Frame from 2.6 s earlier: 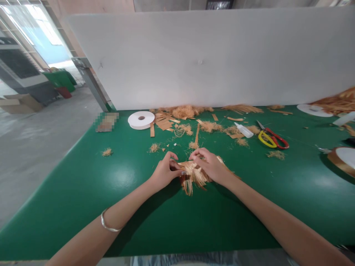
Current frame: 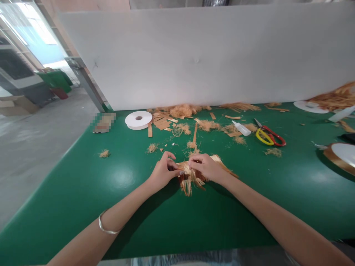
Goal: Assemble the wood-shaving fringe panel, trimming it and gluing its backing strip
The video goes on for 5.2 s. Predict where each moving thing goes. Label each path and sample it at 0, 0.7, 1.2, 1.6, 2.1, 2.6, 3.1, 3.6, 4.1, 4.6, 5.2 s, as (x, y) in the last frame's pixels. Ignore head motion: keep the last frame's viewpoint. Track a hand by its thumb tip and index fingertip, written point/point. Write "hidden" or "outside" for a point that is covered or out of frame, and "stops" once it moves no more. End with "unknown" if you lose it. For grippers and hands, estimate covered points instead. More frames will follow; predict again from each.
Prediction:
scissors with red and yellow handles: (268, 134) (268, 134) (268, 134) (268, 134) (268, 134) (268, 134) (268, 134) (268, 134) (263, 134) (281, 117) (207, 151)
left hand: (183, 172)/(174, 160) (183, 171)/(174, 161) (183, 172)/(174, 161) (182, 170)/(171, 160) (183, 169)/(169, 160) (182, 168)/(168, 160) (181, 168)/(166, 159) (182, 167)/(166, 159) (181, 166)/(166, 160) (180, 165)/(165, 159) (179, 163)/(164, 157)
right hand: (189, 163)/(194, 171) (189, 158)/(194, 164) (189, 163)/(193, 171) (188, 160)/(190, 169) (189, 161)/(185, 162) (181, 162)/(179, 172) (194, 154)/(188, 152) (235, 132)/(230, 133) (257, 130)/(271, 134) (262, 119)/(273, 121) (207, 156)/(210, 147)

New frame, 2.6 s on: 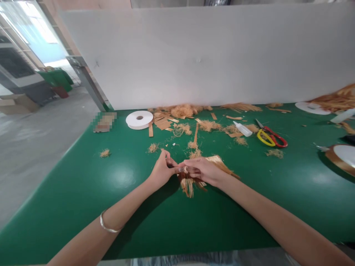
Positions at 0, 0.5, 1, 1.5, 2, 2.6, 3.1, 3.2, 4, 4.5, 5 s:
scissors with red and yellow handles: (270, 135) (270, 135) (270, 135) (266, 135) (284, 117) (209, 152) (204, 166) (204, 167) (204, 169) (206, 164) (231, 139)
left hand: (184, 168)/(169, 160) (182, 168)/(167, 158) (183, 167)/(167, 158) (182, 166)/(167, 159) (181, 165)/(167, 159) (180, 163)/(165, 156) (178, 161)/(165, 155) stops
right hand: (183, 162)/(180, 171) (196, 154)/(190, 152) (236, 132)/(232, 133) (259, 130)/(273, 134) (264, 120)/(275, 122) (209, 156)/(212, 147) (203, 169)/(214, 168) (202, 169)/(214, 168) (202, 170)/(212, 170) (208, 164)/(216, 167) (236, 145)/(235, 143)

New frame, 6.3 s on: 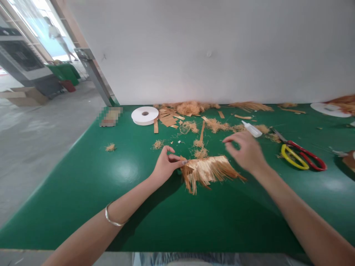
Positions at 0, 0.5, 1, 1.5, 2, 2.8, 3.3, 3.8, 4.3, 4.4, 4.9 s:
right hand: (228, 142)/(225, 143) (186, 158)/(189, 162) (186, 159)/(189, 163) (185, 158)/(187, 162) (188, 153)/(190, 157) (187, 160)/(190, 163) (188, 155)/(191, 160) (189, 155)/(191, 160) (191, 153)/(192, 157) (191, 151)/(191, 155) (190, 150)/(189, 152)

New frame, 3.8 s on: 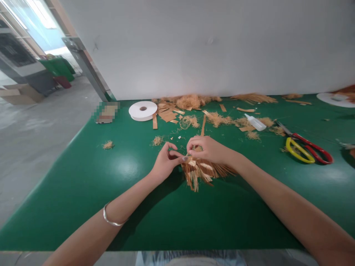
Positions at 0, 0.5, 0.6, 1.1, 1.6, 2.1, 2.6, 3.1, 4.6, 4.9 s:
right hand: (189, 152)/(192, 157) (192, 150)/(193, 154) (192, 148)/(192, 151) (190, 147)/(189, 148) (189, 153)/(191, 156) (189, 151)/(191, 154) (190, 157)/(191, 156) (192, 155)/(193, 157) (193, 156)/(194, 157) (194, 146)/(195, 148)

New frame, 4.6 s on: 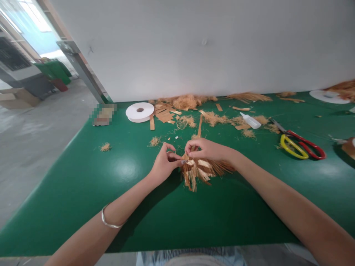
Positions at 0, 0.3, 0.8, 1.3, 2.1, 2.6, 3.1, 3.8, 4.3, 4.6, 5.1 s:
right hand: (189, 155)/(190, 156) (190, 146)/(191, 148) (193, 145)/(190, 146) (188, 148)/(188, 153) (190, 153)/(192, 156) (193, 144)/(194, 146) (186, 155)/(186, 160) (189, 151)/(193, 156) (189, 145)/(191, 147) (185, 155)/(191, 159) (189, 154)/(197, 160)

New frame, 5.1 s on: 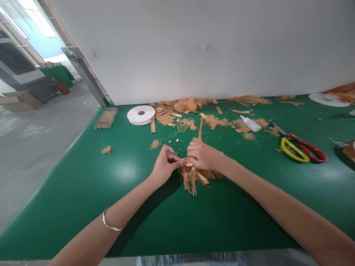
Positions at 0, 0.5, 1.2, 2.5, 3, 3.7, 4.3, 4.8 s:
scissors with red and yellow handles: (296, 146) (296, 146) (296, 146) (296, 146) (296, 146) (296, 146) (295, 143) (308, 141)
left hand: (187, 162)/(173, 153) (187, 163)/(173, 154) (186, 162)/(172, 154) (178, 162)/(173, 168) (183, 182)/(178, 167) (176, 161)/(175, 161) (176, 160)/(177, 160) (173, 160)/(177, 159)
right hand: (191, 157)/(199, 163) (190, 162)/(195, 168) (184, 160)/(188, 164) (186, 174)/(180, 162) (185, 174)/(179, 161) (186, 174)/(179, 159) (283, 138)/(291, 142) (296, 143)/(308, 150)

